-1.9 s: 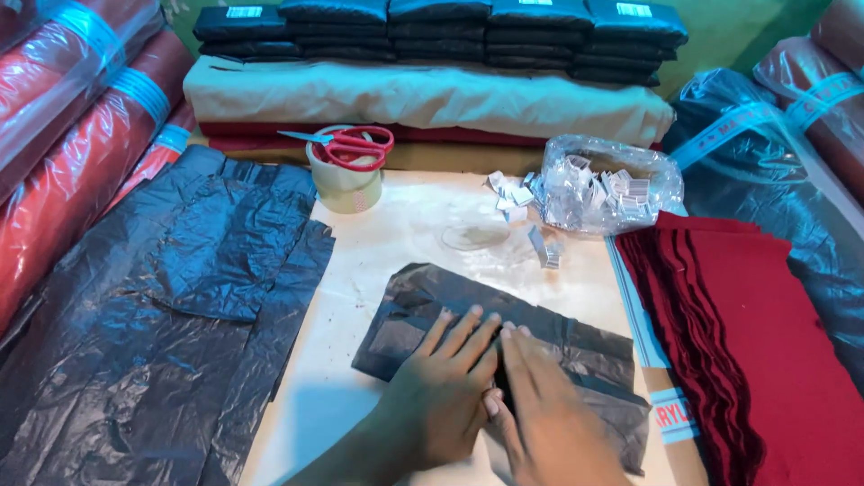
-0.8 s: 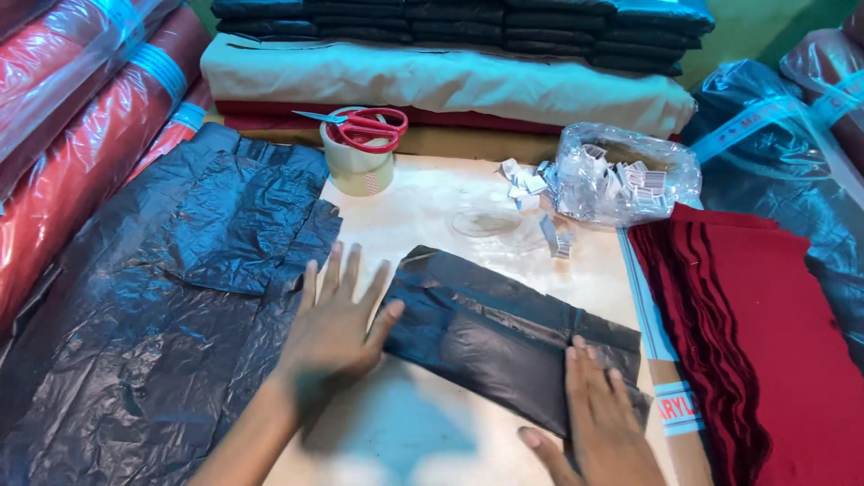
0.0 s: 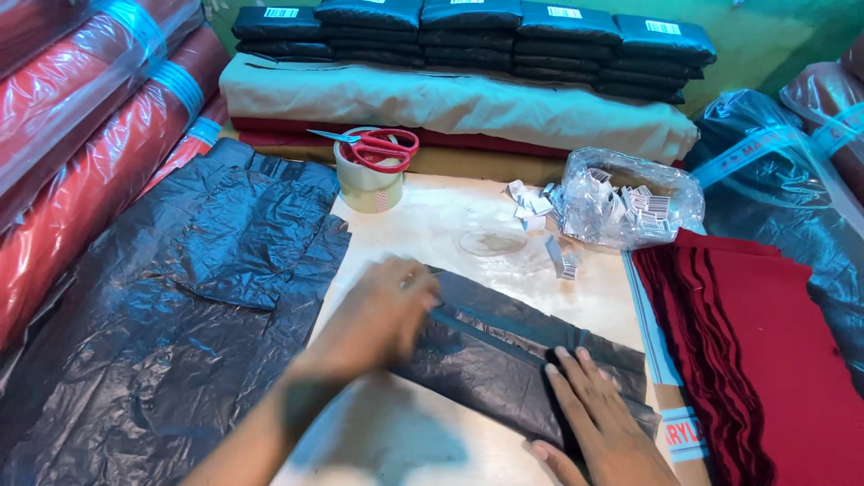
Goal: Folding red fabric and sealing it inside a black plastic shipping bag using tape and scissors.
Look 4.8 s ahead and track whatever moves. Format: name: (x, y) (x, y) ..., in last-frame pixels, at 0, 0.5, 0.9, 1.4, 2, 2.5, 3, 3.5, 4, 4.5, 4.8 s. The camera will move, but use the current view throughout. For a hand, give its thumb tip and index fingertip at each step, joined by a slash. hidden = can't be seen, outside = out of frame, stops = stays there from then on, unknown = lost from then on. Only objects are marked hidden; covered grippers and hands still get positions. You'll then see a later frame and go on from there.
black plastic-wrapped parcel: (506, 362) (510, 369) (506, 385) (513, 380) (513, 358) (518, 367) (525, 366) (511, 362) stops
left hand: (431, 308)/(429, 303) (475, 430)/(498, 370) (482, 445)/(484, 405) (494, 386)/(469, 371) (511, 348)/(507, 316) (524, 374)/(520, 320) (532, 362)/(516, 301) (478, 350)/(455, 293) (503, 367)/(489, 302) (462, 363)/(446, 305) (471, 365)/(426, 292)
right hand: (535, 447)/(549, 367) (530, 456)/(531, 381) (526, 469)/(522, 400) (552, 416)/(550, 396) (547, 370)/(544, 316) (531, 381)/(554, 321) (567, 374)/(586, 312) (558, 376)/(589, 330) (558, 379)/(580, 320) (564, 385)/(590, 338) (589, 386)/(623, 341)

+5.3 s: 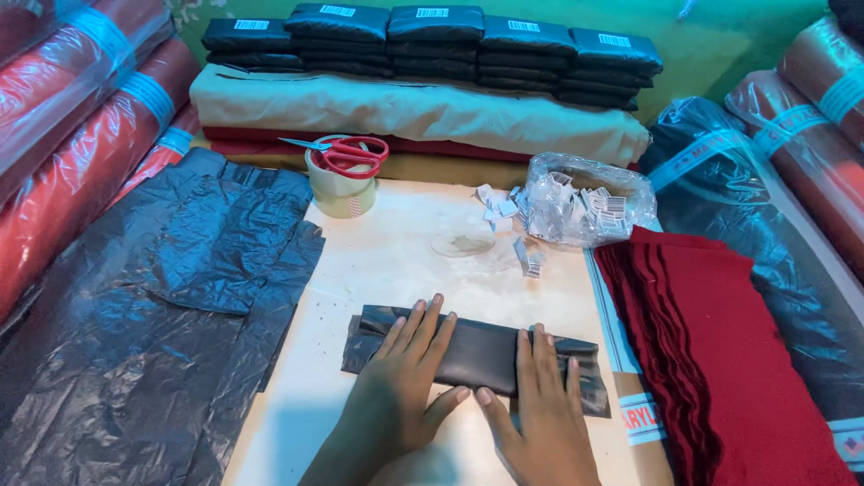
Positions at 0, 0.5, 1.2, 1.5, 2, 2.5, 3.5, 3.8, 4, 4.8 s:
black plastic-wrapped parcel: (474, 355) (477, 353) (475, 353) (478, 352) (468, 355) (475, 354) (471, 355) (470, 347) (471, 343) (489, 385)
left hand: (471, 389)/(455, 314) (474, 390)/(462, 318) (503, 403)/(477, 322) (524, 399)/(500, 328) (439, 368)/(404, 314) (470, 382)/(423, 307) (482, 384)/(437, 308) (475, 385)/(433, 310) (443, 371)/(434, 317) (456, 423)/(478, 363)
right hand: (482, 388)/(523, 329) (483, 390)/(536, 329) (481, 396)/(508, 331) (494, 397)/(514, 334) (477, 390)/(509, 330) (478, 391)/(525, 328) (503, 399)/(519, 341) (501, 395)/(499, 357) (509, 388)/(506, 352) (516, 427)/(503, 367)

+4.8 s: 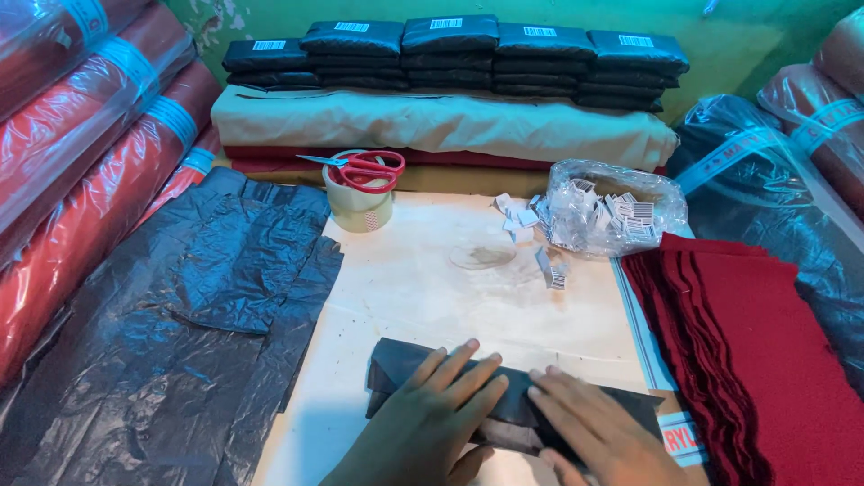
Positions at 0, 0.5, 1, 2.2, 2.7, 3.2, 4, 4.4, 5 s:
black plastic-wrapped parcel: (516, 402) (506, 397) (504, 380) stops
left hand: (483, 443)/(504, 380) (474, 442)/(489, 397) (473, 446)/(485, 399) (494, 438)/(499, 386) (493, 442)/(493, 385) (482, 446)/(455, 358) (494, 439)/(458, 353) (488, 420)/(438, 342) (493, 423)/(437, 345)
right hand: (546, 447)/(530, 383) outside/(527, 411) outside/(531, 404) (527, 423)/(516, 398) (493, 439)/(504, 360) (515, 423)/(553, 344) (511, 424)/(560, 342) stops

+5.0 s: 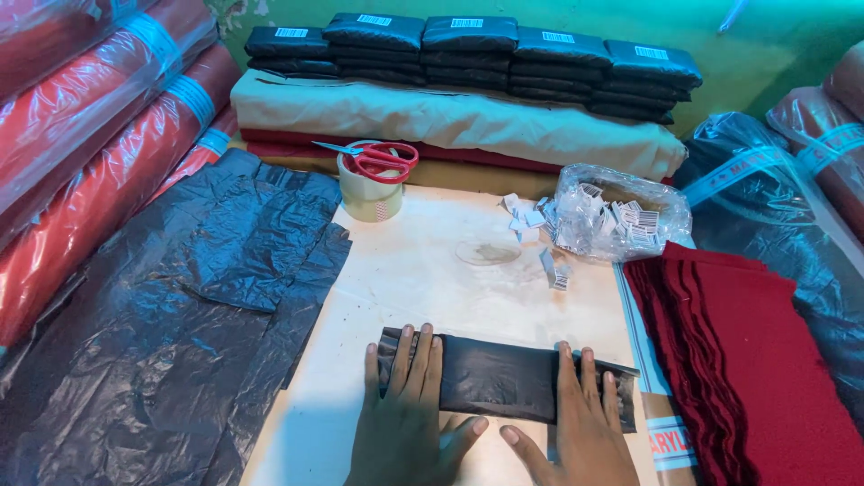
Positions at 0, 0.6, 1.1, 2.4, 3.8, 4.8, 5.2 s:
red-handled scissors: (373, 158) (373, 158) (373, 158) (504, 277) (540, 297) (551, 291) (551, 291)
clear tape roll: (371, 173) (371, 173) (371, 173) (486, 290) (483, 302) (498, 300) (523, 304)
left hand: (489, 418)/(438, 338) (476, 421)/(427, 330) (391, 257)/(376, 218) (494, 329)/(504, 260) (489, 318)/(474, 290) (492, 327)/(484, 324) (490, 336)/(487, 327)
right hand: (501, 419)/(563, 341) (531, 416)/(573, 346) (533, 412)/(533, 391) (542, 406)/(537, 394) (571, 331)/(554, 300) (504, 345)/(502, 333) (508, 345)/(505, 317)

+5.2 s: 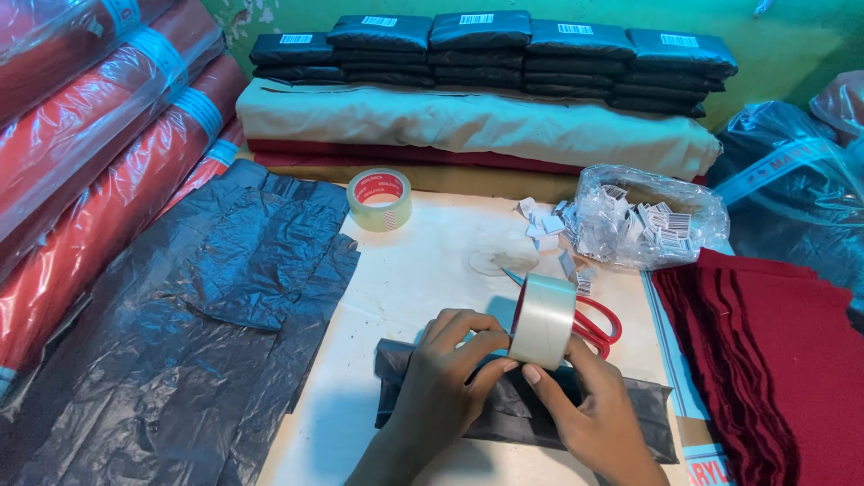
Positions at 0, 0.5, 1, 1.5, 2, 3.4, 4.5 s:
clear tape roll: (543, 321) (528, 325) (529, 317) (535, 317) (531, 309) (534, 313) (524, 323)
left hand: (507, 357)/(504, 347) (513, 357)/(510, 341) (516, 356)/(512, 346) (521, 366)/(514, 346) (510, 356)/(521, 334) (525, 362)/(526, 344) (518, 349)/(513, 359)
right hand: (527, 366)/(524, 333) (518, 373)/(512, 355) (550, 349)/(541, 338) (564, 343)/(547, 349) (541, 368)/(528, 343) (569, 346)/(557, 330) (552, 353)/(545, 340)

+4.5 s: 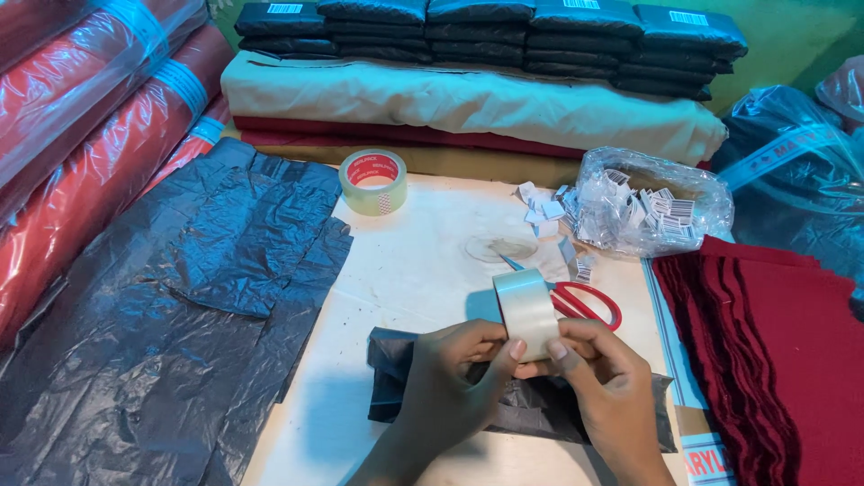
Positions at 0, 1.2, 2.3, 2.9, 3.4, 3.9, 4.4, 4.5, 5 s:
clear tape roll: (527, 315) (532, 307) (529, 307) (538, 305) (535, 303) (534, 303) (536, 303) (551, 303) (538, 302)
left hand: (521, 342)/(515, 351) (519, 343)/(518, 335) (536, 353)/(523, 344) (531, 360)/(526, 337) (524, 350)/(524, 347) stops
right hand: (555, 345)/(546, 331) (559, 343)/(549, 321) (568, 348)/(543, 338) (576, 338)/(552, 328) (570, 337)/(550, 310) (573, 338)/(550, 312) (571, 345)/(548, 322) (575, 349)/(550, 339) (576, 346)/(553, 319)

